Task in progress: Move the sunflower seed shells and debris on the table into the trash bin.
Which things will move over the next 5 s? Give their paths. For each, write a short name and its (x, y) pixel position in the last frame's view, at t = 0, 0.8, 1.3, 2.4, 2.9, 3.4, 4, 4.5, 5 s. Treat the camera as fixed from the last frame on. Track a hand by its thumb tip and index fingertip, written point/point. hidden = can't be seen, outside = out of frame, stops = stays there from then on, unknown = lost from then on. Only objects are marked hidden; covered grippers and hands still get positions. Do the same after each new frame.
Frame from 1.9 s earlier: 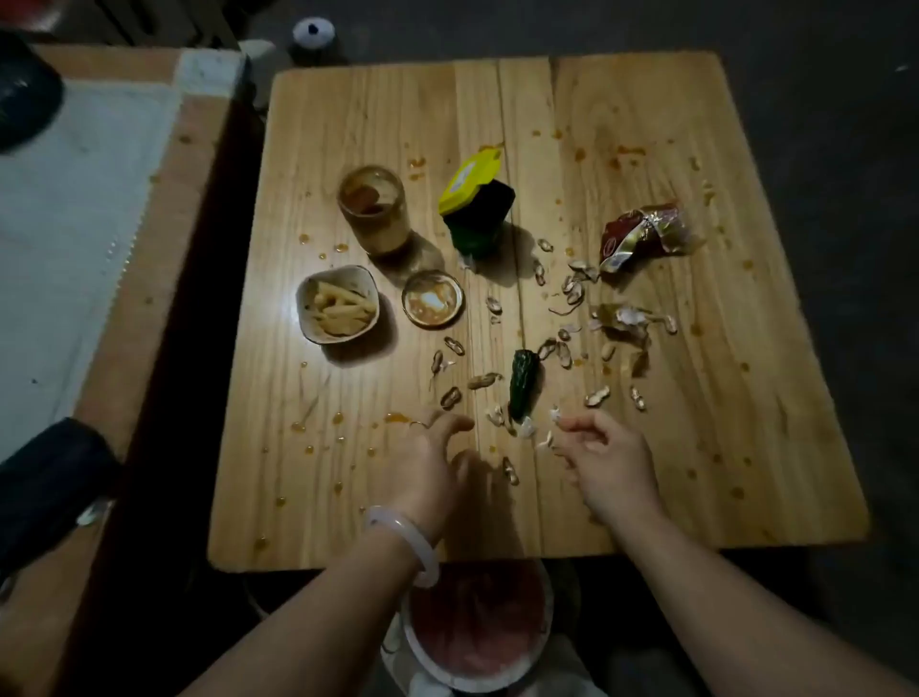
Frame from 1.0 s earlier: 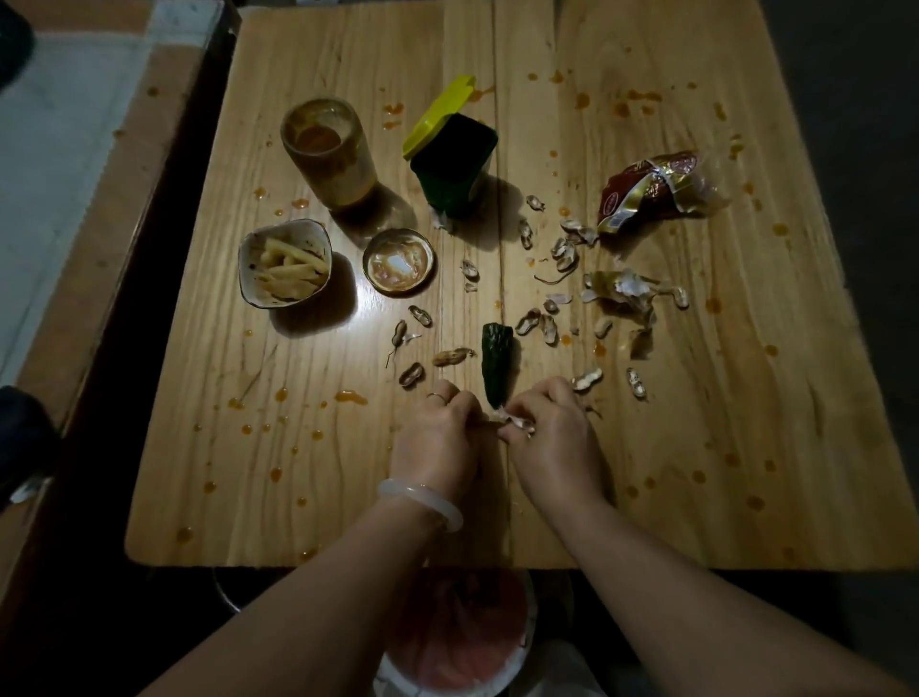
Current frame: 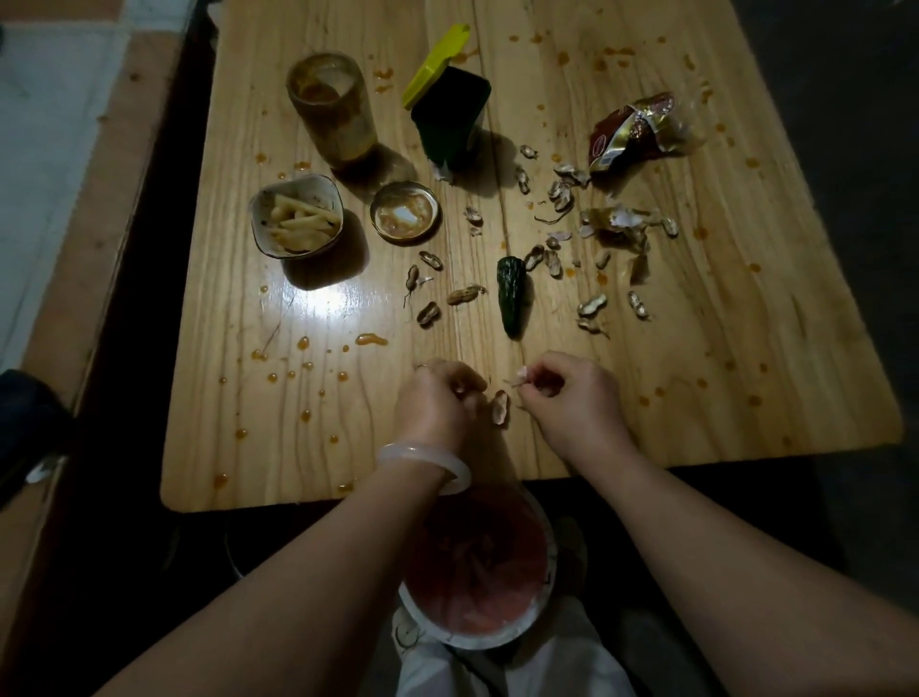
dark green cucumber end: (511, 295) (511, 295) (511, 295) (504, 287) (496, 436) (467, 554) hidden hidden hidden
long brown peanut shell: (464, 295) (464, 295) (464, 295) (475, 319) (461, 443) hidden hidden hidden hidden
white shell scraps: (518, 378) (495, 526) hidden hidden hidden hidden hidden hidden hidden
left hand: (472, 385)/(482, 380) (458, 526)/(471, 514) (454, 387)/(451, 378) (471, 318)/(472, 318) (467, 451)/(474, 435) (454, 541)/(462, 514) (491, 403)/(489, 408) (487, 305)/(482, 272) (553, 271)/(525, 228)
right hand: (518, 382)/(517, 384) (502, 533)/(493, 541) (501, 401)/(507, 380) (493, 302)/(516, 280) (488, 476)/(486, 422) (499, 570)/(485, 533) (504, 418)/(507, 426) (576, 315)/(586, 279) (597, 314)/(592, 307)

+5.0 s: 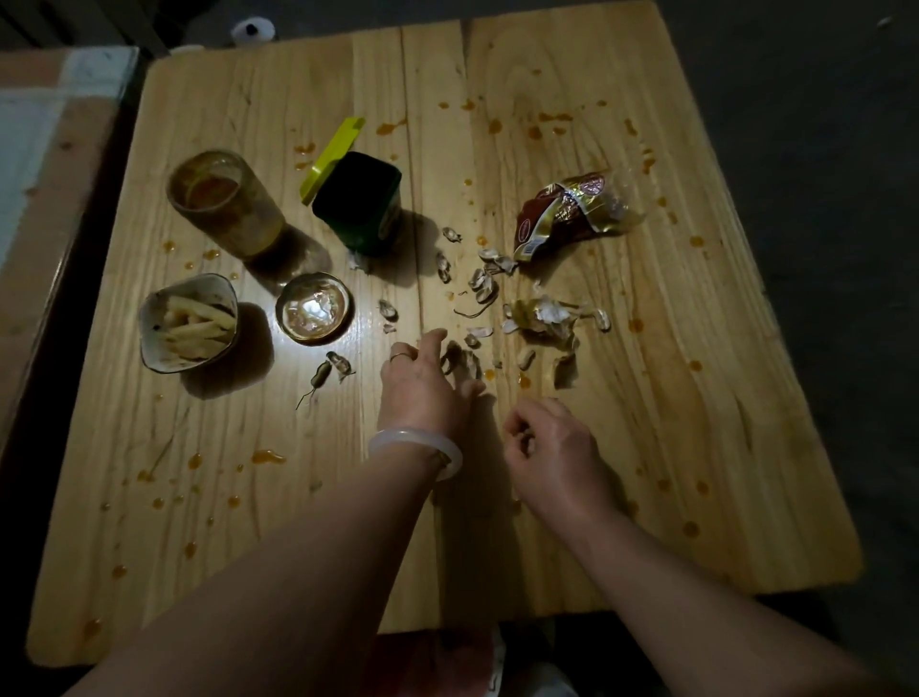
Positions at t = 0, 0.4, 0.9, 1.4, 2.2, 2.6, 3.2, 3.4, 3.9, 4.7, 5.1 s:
round metal jar lid: (313, 308) (313, 308) (313, 308) (313, 308) (343, 336) (318, 336) stops
left hand: (470, 374)/(440, 326) (464, 356)/(459, 351) (426, 410)/(427, 404) (326, 375)/(303, 334) (345, 386)/(350, 360) (351, 402)/(354, 390) (354, 492)/(350, 494) (371, 594)/(363, 601) outside/(373, 691) (341, 460)/(340, 432) (362, 401)/(361, 392)
right hand: (513, 431)/(505, 425) (554, 393)/(563, 350) (517, 427)/(506, 424) (453, 357)/(449, 312) (452, 381)/(453, 325) (422, 392)/(416, 394) (401, 467)/(394, 473) (406, 589)/(385, 591) outside (384, 457)/(382, 450) (393, 352)/(398, 333)

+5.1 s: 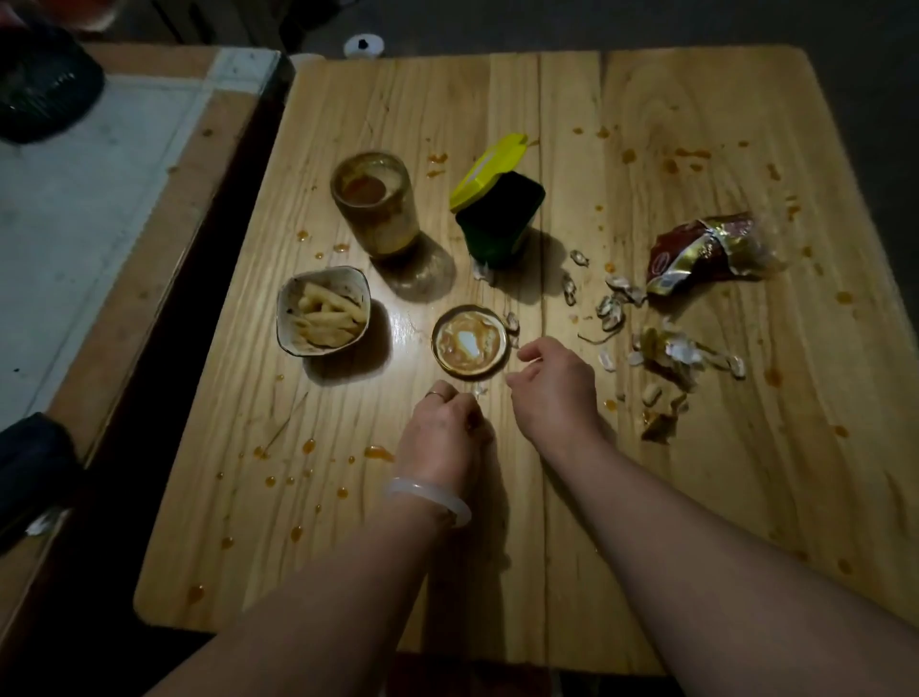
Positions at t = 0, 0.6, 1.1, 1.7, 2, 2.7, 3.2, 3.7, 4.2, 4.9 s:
small crumpled white scrap: (484, 273) (484, 273) (484, 299) (524, 368) (524, 368) (524, 368) (522, 401) (525, 415) (521, 446) outside
small peanut shell: (513, 323) (485, 326) hidden hidden hidden hidden hidden hidden hidden hidden
left hand: (479, 412)/(477, 403) (474, 372)/(469, 376) (476, 369)/(469, 367) (508, 356)/(495, 308) (521, 419)/(515, 381) (505, 380)/(494, 325) (500, 403)/(493, 393) (514, 424)/(505, 414) (490, 439)/(490, 438) (449, 696)/outside
right hand: (516, 368)/(521, 349) (498, 322)/(482, 318) (510, 329)/(479, 293) (526, 299)/(513, 274) (562, 338)/(528, 328) (565, 358)/(535, 315) (529, 383)/(515, 377) (534, 396)/(520, 393) (530, 430)/(521, 429) outside

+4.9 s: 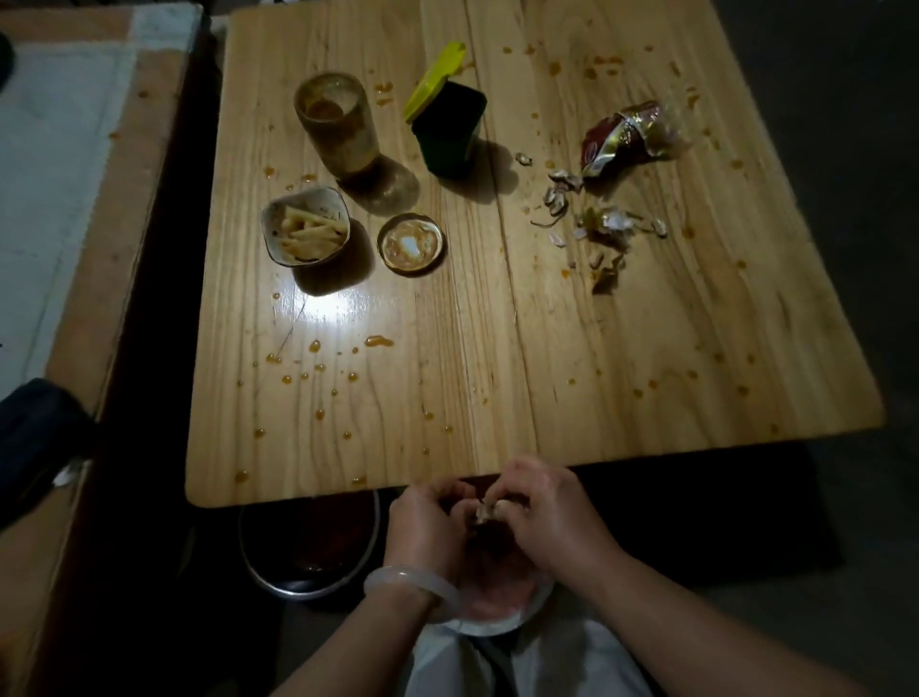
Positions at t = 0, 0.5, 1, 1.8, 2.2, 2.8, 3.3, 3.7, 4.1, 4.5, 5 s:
torn gold wrapper scrap: (609, 221) (609, 221) (609, 221) (609, 221) (604, 238) (630, 232) (614, 244) (611, 249) (604, 227) (596, 235) (557, 276)
small crumpled white scrap: (485, 512) (509, 544) hidden hidden hidden hidden hidden hidden hidden hidden hidden
white paper scrap: (616, 221) (616, 221) (616, 221) (616, 221) (612, 233) (606, 251) (611, 254) (552, 242) (540, 249) (538, 262) (522, 284)
left hand: (470, 497)/(480, 496) (452, 537)/(467, 526) (494, 514)/(502, 516) (556, 256)/(556, 225) (574, 225)/(573, 209) (566, 233)/(564, 209) (611, 241)/(589, 226) (562, 236)/(556, 229) (529, 249)/(537, 235) (526, 262)/(526, 233) (509, 282)/(516, 266)
right hand: (496, 500)/(487, 505) (518, 546)/(502, 549) (510, 510)/(505, 524) (597, 267)/(628, 214) (596, 258)/(597, 247) (640, 245)/(657, 214) (623, 249)/(626, 236) (620, 252)/(623, 238) (623, 237)/(611, 210) (604, 245)/(603, 223) (568, 282)/(572, 264)

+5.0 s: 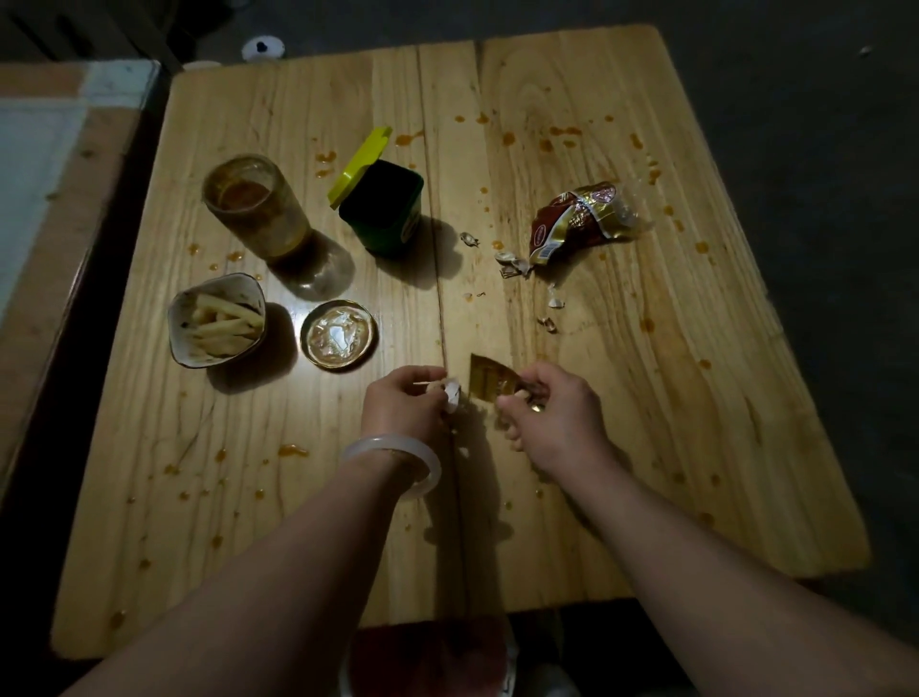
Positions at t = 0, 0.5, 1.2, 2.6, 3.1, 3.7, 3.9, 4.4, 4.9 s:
torn gold wrapper scrap: (495, 381) (427, 596) outside hidden hidden hidden hidden hidden hidden
bunch of shell scraps: (513, 266) (513, 266) (513, 266) (513, 266) (513, 266) (524, 272) (526, 282) (506, 279) (527, 313)
white paper scrap: (452, 392) (383, 598) hidden hidden hidden hidden hidden hidden hidden
left hand: (439, 389)/(448, 372) (398, 617)/(413, 605) outside/(384, 680) (475, 400)/(478, 372) (503, 304)/(500, 298) (521, 272)/(514, 257) (525, 276)/(517, 278) (508, 285)/(482, 233) (528, 301)/(524, 299)
right hand: (504, 393)/(511, 369) (444, 618)/(445, 603) outside/(419, 691) (542, 383)/(559, 344) (543, 314)/(541, 299) (555, 280)/(550, 267) (553, 293)/(543, 292) (544, 286)/(545, 268) (545, 296)/(537, 289)

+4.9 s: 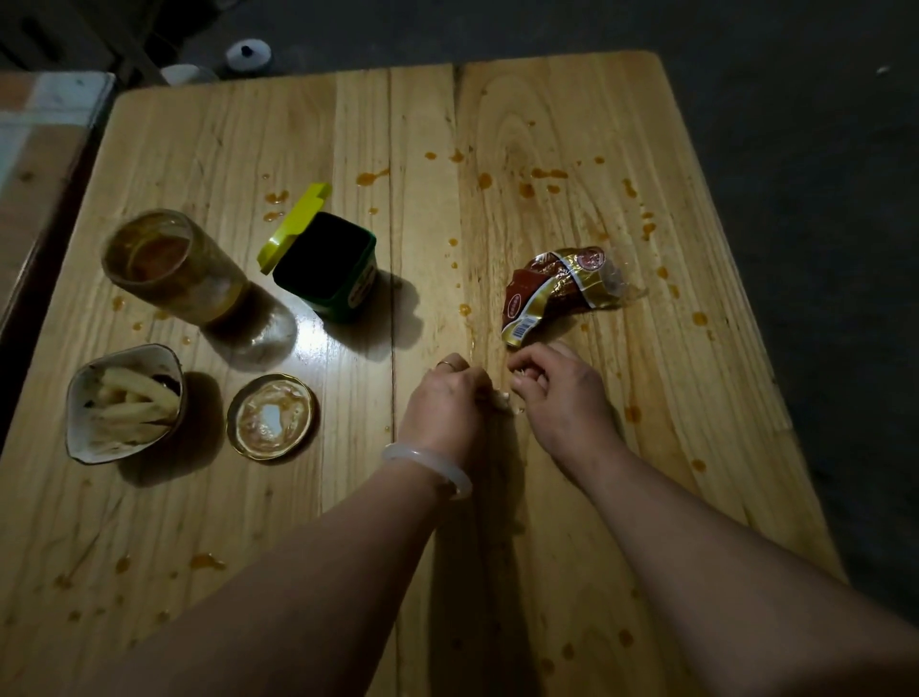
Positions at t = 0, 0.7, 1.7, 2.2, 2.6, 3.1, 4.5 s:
bunch of shell scraps: (492, 397) (431, 435) (380, 498) (376, 534) (347, 554) (344, 578) outside
left hand: (494, 383)/(492, 377) (417, 431)/(423, 420) (381, 490)/(384, 485) (373, 528)/(380, 519) (352, 545)/(352, 542) (351, 567)/(350, 563) outside
right hand: (516, 374)/(507, 366) (499, 402)/(494, 412) (522, 444)/(508, 429) (505, 482)/(487, 475) (406, 479)/(392, 467) (430, 531)/(403, 511) outside

